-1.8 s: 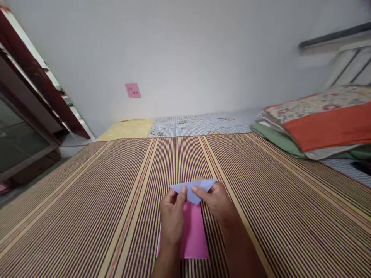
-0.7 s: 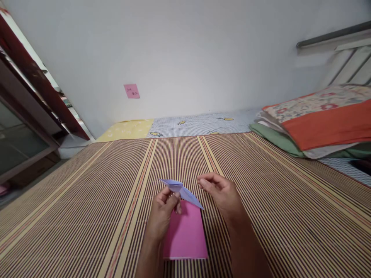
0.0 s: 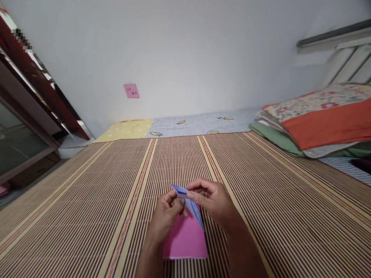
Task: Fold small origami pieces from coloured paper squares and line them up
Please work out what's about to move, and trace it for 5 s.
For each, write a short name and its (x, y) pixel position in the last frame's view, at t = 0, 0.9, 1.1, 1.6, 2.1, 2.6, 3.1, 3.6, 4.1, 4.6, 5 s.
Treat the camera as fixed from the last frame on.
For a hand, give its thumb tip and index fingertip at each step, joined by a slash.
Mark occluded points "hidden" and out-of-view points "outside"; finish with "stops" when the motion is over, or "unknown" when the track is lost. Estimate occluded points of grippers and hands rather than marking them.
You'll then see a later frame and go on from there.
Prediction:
light blue origami paper: (188, 202) (189, 202) (189, 202) (190, 194) (181, 190) (183, 191) (188, 190) (187, 190) (185, 198) (181, 193) (188, 197)
left hand: (187, 196)/(190, 197) (188, 197)/(194, 198) (188, 196)/(191, 198) (183, 192)/(185, 191) (180, 188)/(175, 175) (185, 194)/(173, 172) (183, 193)/(184, 180) (183, 189)/(178, 178) (188, 191)/(186, 188) (173, 185)/(176, 190) (192, 196)/(186, 197)
right hand: (187, 193)/(186, 191) (187, 192)/(184, 192) (188, 193)/(185, 192) (190, 194)/(188, 198) (187, 191)/(179, 189) (195, 187)/(183, 182) (201, 182)/(188, 181) (201, 175)/(193, 173) (189, 189)/(190, 193) (192, 187)/(193, 198) (190, 184)/(190, 190)

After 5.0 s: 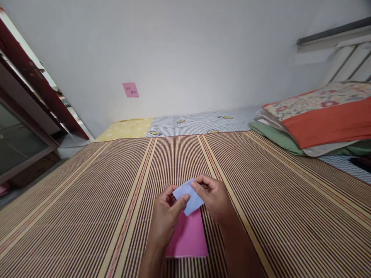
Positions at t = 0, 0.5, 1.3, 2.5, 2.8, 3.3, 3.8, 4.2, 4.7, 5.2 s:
light blue origami paper: (188, 196) (183, 191) (182, 196) (185, 194) (186, 195) (181, 195) (181, 194) (182, 194) stops
left hand: (192, 195)/(187, 197) (172, 185)/(178, 193) (166, 184)/(180, 184) (179, 197)/(183, 184) (184, 200)/(184, 185) (182, 197)/(178, 185) (182, 192)/(181, 192) (182, 188)/(174, 188) (188, 189)/(187, 198) (182, 189)/(175, 188)
right hand: (190, 183)/(190, 190) (193, 183)/(193, 191) (195, 187)/(188, 185) (194, 183)/(193, 188) (195, 182)/(193, 188) (190, 201)/(183, 189) (189, 189)/(189, 191) (188, 186)/(193, 191) (192, 186)/(196, 191) (193, 187)/(196, 193)

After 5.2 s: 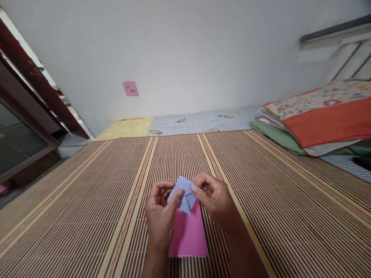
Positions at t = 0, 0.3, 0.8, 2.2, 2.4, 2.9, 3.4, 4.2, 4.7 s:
light blue origami paper: (184, 194) (185, 193) (185, 194) (188, 196) (190, 197) (194, 193) (195, 190) (190, 192) (190, 195)
left hand: (182, 189)/(175, 187) (180, 189)/(179, 192) (179, 188)/(176, 194) (185, 191)/(186, 184) (186, 192)/(188, 184) (192, 195)/(180, 177) (188, 190)/(188, 195) (191, 191)/(191, 196) (191, 194)/(191, 191)
right hand: (193, 186)/(196, 192) (193, 184)/(196, 190) (192, 184)/(196, 191) (195, 182)/(195, 177) (197, 182)/(193, 182) (195, 185)/(202, 194) (197, 182)/(202, 192) (191, 188)/(197, 195) (192, 189)/(197, 196)

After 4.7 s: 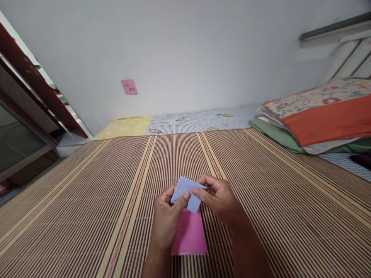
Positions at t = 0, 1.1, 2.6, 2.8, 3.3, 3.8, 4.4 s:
light blue origami paper: (190, 193) (188, 193) (187, 194) (191, 198) (197, 188) (182, 186) (187, 191)
left hand: (190, 193)/(190, 189) (190, 190)/(191, 194) (189, 192)/(188, 197) (196, 196)/(193, 206) (195, 194)/(197, 184) (184, 185)/(184, 178) (183, 186)/(178, 177)
right hand: (191, 188)/(196, 194) (198, 180)/(201, 191) (203, 176)/(201, 182) (189, 189)/(190, 190) (198, 175)/(201, 181) (195, 175)/(187, 181) (194, 181)/(194, 183)

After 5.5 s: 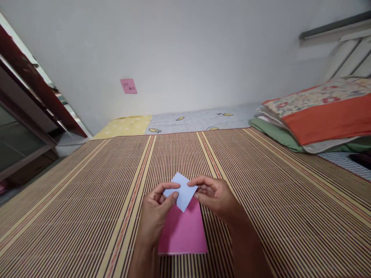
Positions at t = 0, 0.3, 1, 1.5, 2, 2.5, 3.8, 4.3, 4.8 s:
light blue origami paper: (182, 192) (183, 190) (183, 182) (183, 181) (185, 182) (183, 188) (187, 194) (195, 187) (196, 190)
left hand: (178, 192)/(177, 186) (180, 195)/(179, 188) (182, 185)/(182, 191) (179, 184)/(175, 191) (181, 185)/(172, 179) (183, 186)/(183, 190) (193, 189)/(189, 201) (189, 187)/(193, 198) (194, 193)/(195, 203)
right hand: (193, 194)/(188, 186) (193, 190)/(190, 186) (193, 179)/(195, 185) (192, 180)/(195, 185) (195, 180)/(199, 186) (191, 186)/(196, 186) (190, 184)/(189, 187) (197, 175)/(198, 183) (198, 177)/(199, 185)

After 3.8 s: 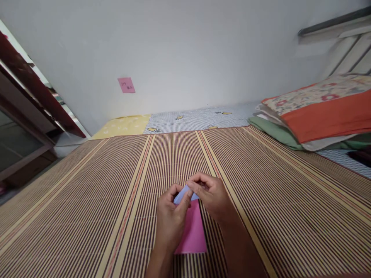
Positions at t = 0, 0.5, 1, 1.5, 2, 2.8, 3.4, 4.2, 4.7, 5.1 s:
light blue origami paper: (185, 194) (194, 187) (195, 190) (186, 192) (181, 187) (187, 183) (185, 192) (183, 186) (180, 182) (176, 181)
left hand: (192, 188)/(188, 201) (188, 187)/(192, 198) (193, 193)/(194, 203) (193, 191)/(191, 199) (185, 185)/(185, 195) (190, 187)/(190, 196) (183, 186)/(178, 184) (177, 184)/(175, 181) (181, 184)/(179, 182) (179, 186)/(156, 176)
right hand: (189, 183)/(188, 187) (196, 174)/(197, 183) (197, 176)/(198, 185) (190, 183)/(190, 189) (192, 180)/(193, 190) (192, 180)/(195, 186) (188, 186)/(193, 190) (184, 188)/(185, 192) (185, 184)/(183, 187) (184, 185)/(183, 187)

